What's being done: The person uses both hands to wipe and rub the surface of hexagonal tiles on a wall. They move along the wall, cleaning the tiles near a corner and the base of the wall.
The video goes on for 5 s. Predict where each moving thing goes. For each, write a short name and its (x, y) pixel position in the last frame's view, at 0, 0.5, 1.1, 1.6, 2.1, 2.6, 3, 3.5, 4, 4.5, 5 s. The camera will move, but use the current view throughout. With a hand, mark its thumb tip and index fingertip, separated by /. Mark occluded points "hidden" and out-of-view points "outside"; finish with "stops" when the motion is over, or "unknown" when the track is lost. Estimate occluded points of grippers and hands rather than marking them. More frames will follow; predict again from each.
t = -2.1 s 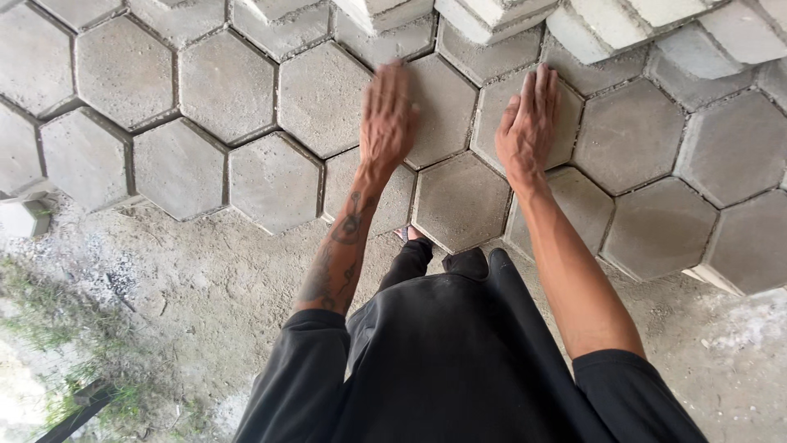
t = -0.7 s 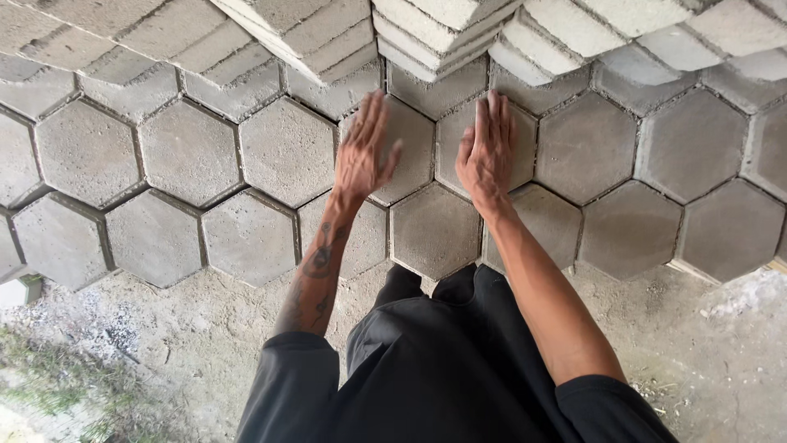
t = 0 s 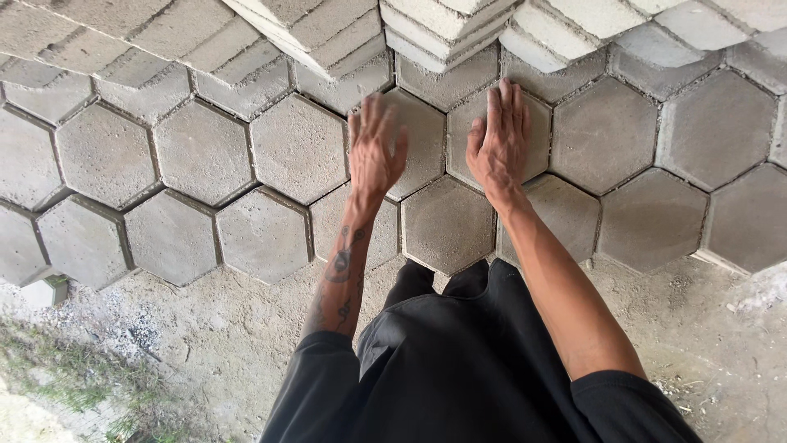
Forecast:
left hand: (403, 128)/(396, 104) (433, 106)/(402, 65) (443, 110)/(418, 70) (469, 120)/(454, 87) (480, 112)/(468, 86) (502, 117)/(495, 94) (528, 91)/(518, 69) (539, 90)/(530, 66) (509, 100)/(505, 92) (517, 106)/(499, 77) (504, 96)/(501, 94)
right hand: (481, 118)/(493, 89) (479, 117)/(492, 87) (484, 119)/(491, 91) (584, 98)/(619, 56) (556, 107)/(575, 70) (595, 103)/(596, 75) (596, 100)/(602, 75) (600, 97)/(606, 68) (600, 96)/(607, 69) (597, 100)/(601, 72) (596, 101)/(601, 75)

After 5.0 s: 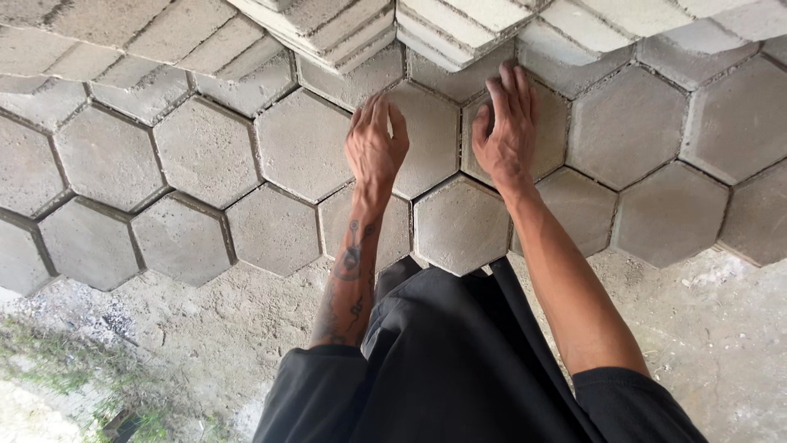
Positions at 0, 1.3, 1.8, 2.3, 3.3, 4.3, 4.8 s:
left hand: (391, 105)/(392, 100) (457, 99)/(407, 56) (454, 105)/(418, 63) (418, 148)/(413, 118) (430, 156)/(423, 125) (494, 159)/(496, 130) (527, 125)/(509, 84)
right hand: (487, 108)/(488, 80) (490, 106)/(493, 79) (498, 111)/(494, 78) (497, 109)/(500, 78) (528, 139)/(576, 102) (517, 219)/(521, 189) (608, 105)/(639, 58)

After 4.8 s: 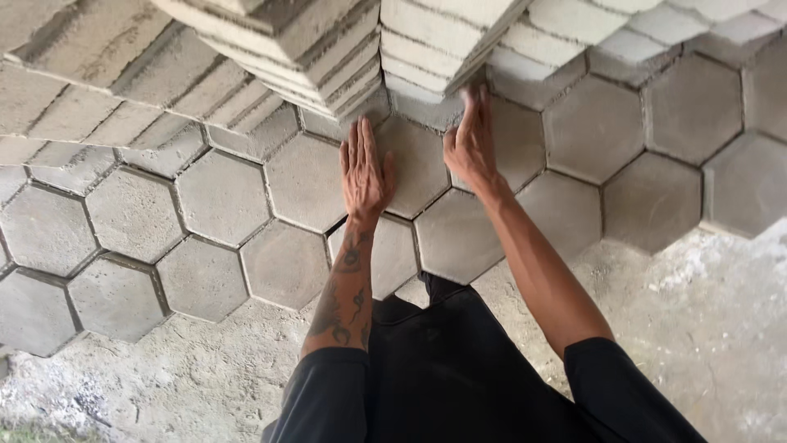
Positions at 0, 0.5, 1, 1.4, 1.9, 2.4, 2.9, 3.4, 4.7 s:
left hand: (391, 154)/(365, 122) (393, 151)/(373, 121) (398, 154)/(381, 126) (474, 149)/(459, 118) (476, 140)/(462, 110) (478, 142)/(464, 111) (474, 140)/(459, 109) (470, 137)/(460, 106) (417, 130)/(402, 102)
right hand: (456, 130)/(463, 91) (448, 133)/(458, 104) (466, 172)/(488, 140) (550, 119)/(577, 88) (560, 101)/(590, 75) (520, 133)/(554, 104) (529, 114)/(540, 102) (510, 101)/(561, 80) (453, 111)/(468, 76)

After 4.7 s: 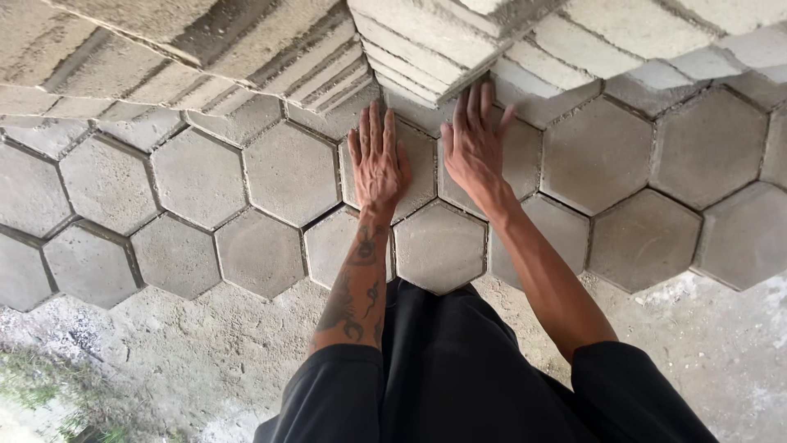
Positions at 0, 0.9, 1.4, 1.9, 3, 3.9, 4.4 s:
left hand: (401, 142)/(389, 110) (404, 143)/(394, 110) (403, 146)/(393, 116) (429, 231)/(434, 202) (447, 232)/(433, 199) (382, 256)/(376, 230) (385, 255)/(378, 225)
right hand: (442, 126)/(463, 91) (453, 186)/(451, 152) (452, 209)/(447, 177) (496, 218)/(493, 189) (479, 217)/(487, 199) (482, 220)/(494, 189) (444, 286)/(468, 268)

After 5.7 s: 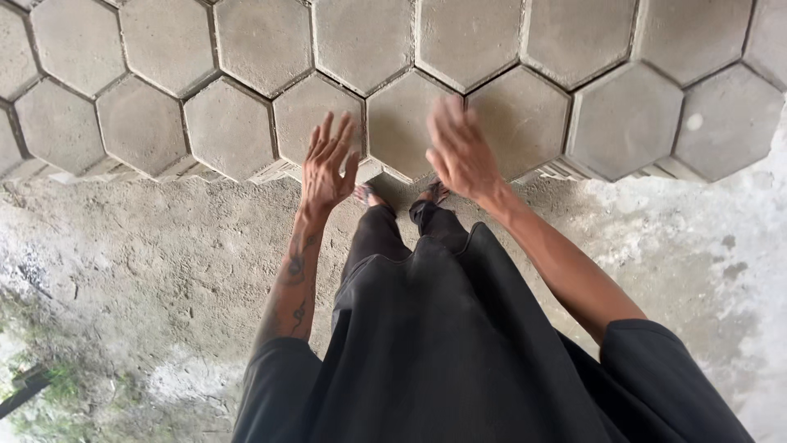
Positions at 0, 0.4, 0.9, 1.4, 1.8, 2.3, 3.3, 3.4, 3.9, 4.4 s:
left hand: (355, 152)/(355, 121) (345, 102)/(327, 68) (350, 74)/(344, 33) (343, 66)/(336, 29) (349, 75)/(344, 39) (382, 39)/(362, 4) (405, 24)/outside outside (366, 2)/outside outside
right hand: (429, 150)/(424, 113) (416, 96)/(420, 60) (388, 50)/outside (379, 68)/(405, 73) (405, 67)/(426, 19) (439, 33)/outside (441, 30)/outside (441, 31)/outside outside outside

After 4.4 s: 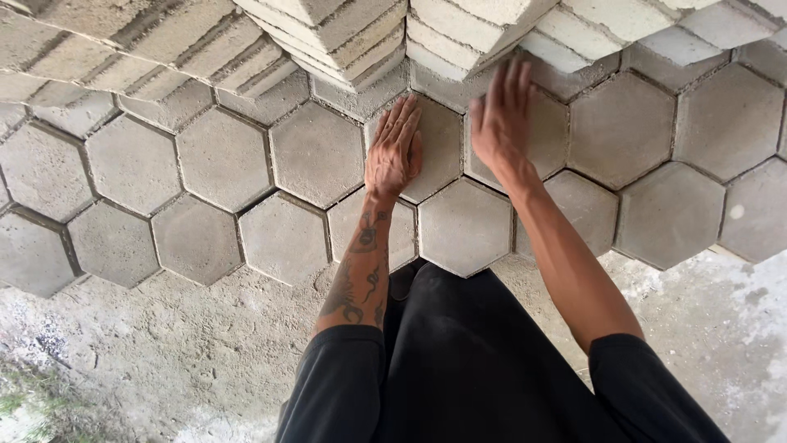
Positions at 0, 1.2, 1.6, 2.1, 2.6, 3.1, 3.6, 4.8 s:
left hand: (417, 134)/(418, 107) (422, 136)/(427, 113) (421, 138)/(427, 115) (422, 137)/(428, 114) (426, 143)/(431, 119) (476, 198)/(475, 168) (504, 140)/(487, 110) (507, 138)/(498, 104)
right hand: (476, 94)/(503, 60) (488, 161)/(496, 120) (489, 188)/(481, 156) (508, 199)/(517, 166) (539, 184)/(575, 154) (559, 183)/(562, 157) (553, 182)/(566, 154) (585, 92)/(618, 60)

